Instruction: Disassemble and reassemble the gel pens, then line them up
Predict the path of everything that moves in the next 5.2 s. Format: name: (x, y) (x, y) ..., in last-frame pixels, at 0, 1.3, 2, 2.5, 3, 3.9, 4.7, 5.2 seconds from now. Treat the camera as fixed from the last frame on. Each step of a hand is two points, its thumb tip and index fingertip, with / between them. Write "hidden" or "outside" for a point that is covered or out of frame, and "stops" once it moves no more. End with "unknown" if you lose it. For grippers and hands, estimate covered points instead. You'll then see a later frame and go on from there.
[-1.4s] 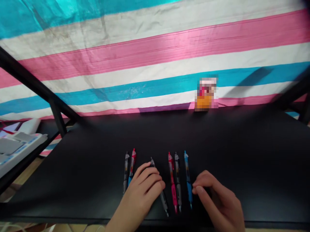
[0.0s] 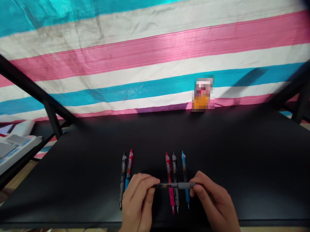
gray-grip black gel pen: (170, 186) (168, 192) (167, 192) (167, 192) (167, 191) (173, 189) (172, 190) (167, 187)
left hand: (148, 189)/(159, 186) (138, 196)/(139, 196) (135, 194)/(136, 193) (136, 194)/(137, 193) (137, 194)/(137, 193) (134, 189)/(130, 191) (138, 190)/(138, 192) (140, 184)/(139, 190)
right hand: (194, 184)/(191, 198) (192, 191)/(186, 195) (193, 188)/(191, 194) (193, 191)/(191, 204) (194, 186)/(193, 198) (221, 186)/(218, 185) (207, 189)/(206, 190) (194, 187)/(189, 189)

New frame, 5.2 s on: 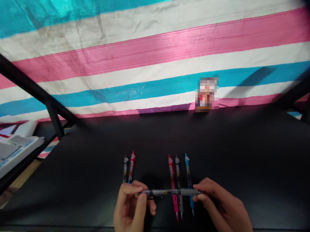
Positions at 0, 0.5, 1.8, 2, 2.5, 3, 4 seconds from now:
left hand: (142, 189)/(142, 194) (140, 188)/(141, 196) (142, 188)/(137, 198) (143, 188)/(139, 197) (142, 189)/(141, 193) (144, 186)/(143, 188) (154, 185)/(142, 173)
right hand: (200, 192)/(194, 194) (198, 195)/(197, 206) (198, 200)/(197, 205) (202, 206)/(195, 199) (204, 209)/(196, 209) (200, 203)/(203, 216) (188, 200)/(191, 210)

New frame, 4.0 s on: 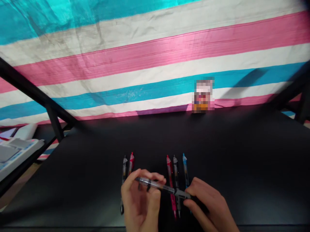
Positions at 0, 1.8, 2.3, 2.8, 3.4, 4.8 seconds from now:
gray-grip black gel pen: (166, 188) (132, 179) (125, 172) (134, 184) (136, 177) (136, 177)
pink-grip red gel pen: (171, 184) (171, 184) (171, 184) (171, 184) (170, 176) (171, 199)
left hand: (152, 184)/(140, 173) (136, 161)/(129, 148) (128, 154)/(120, 142) (140, 163)/(141, 154) (161, 198)/(177, 185) (148, 202)/(164, 195)

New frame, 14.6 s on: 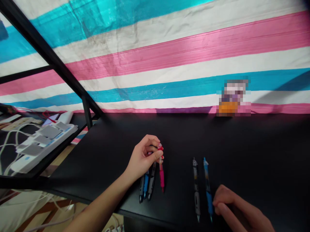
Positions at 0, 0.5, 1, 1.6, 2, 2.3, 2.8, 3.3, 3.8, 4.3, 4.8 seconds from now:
pink-grip red gel pen: (161, 168) (158, 174) (159, 171) (161, 167) stops
gray-grip black gel pen: (196, 189) (196, 189) (196, 189) (188, 190) (196, 196) (191, 196) (186, 195) (194, 194) (193, 193) (195, 192) (192, 195)
left hand: (165, 152)/(159, 145) (163, 156)/(165, 148) (169, 171)/(182, 165) (191, 202)/(206, 208) (174, 204)/(197, 196) (168, 191)/(183, 188) (164, 190)/(179, 190) (165, 190)/(173, 187) (168, 195)/(167, 184) (163, 188)/(172, 187) (160, 186)/(167, 184)

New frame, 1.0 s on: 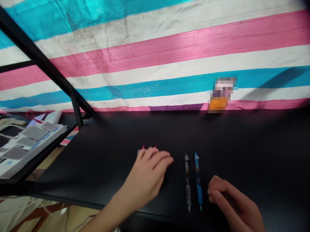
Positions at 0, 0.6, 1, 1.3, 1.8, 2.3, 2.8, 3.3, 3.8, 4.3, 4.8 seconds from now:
gray-grip black gel pen: (188, 182) (180, 185) (187, 189) (182, 190) (178, 190) (185, 188) (185, 187) (186, 185) (183, 189) stops
left hand: (162, 168)/(174, 161) (182, 196)/(196, 200) (167, 199)/(188, 189) (161, 186)/(175, 183) (157, 186)/(171, 185) (158, 186)/(166, 182) (161, 191)/(160, 180) (156, 184)/(165, 183) (152, 183)/(160, 180) stops
right hand: (213, 189)/(214, 204) (205, 197)/(205, 200) (213, 192)/(213, 209) (209, 192)/(210, 212) (199, 194)/(195, 197) (212, 187)/(212, 208) (208, 188)/(207, 203) (210, 186)/(208, 199) (201, 194)/(199, 184) (202, 190)/(199, 198) (200, 191)/(202, 203)

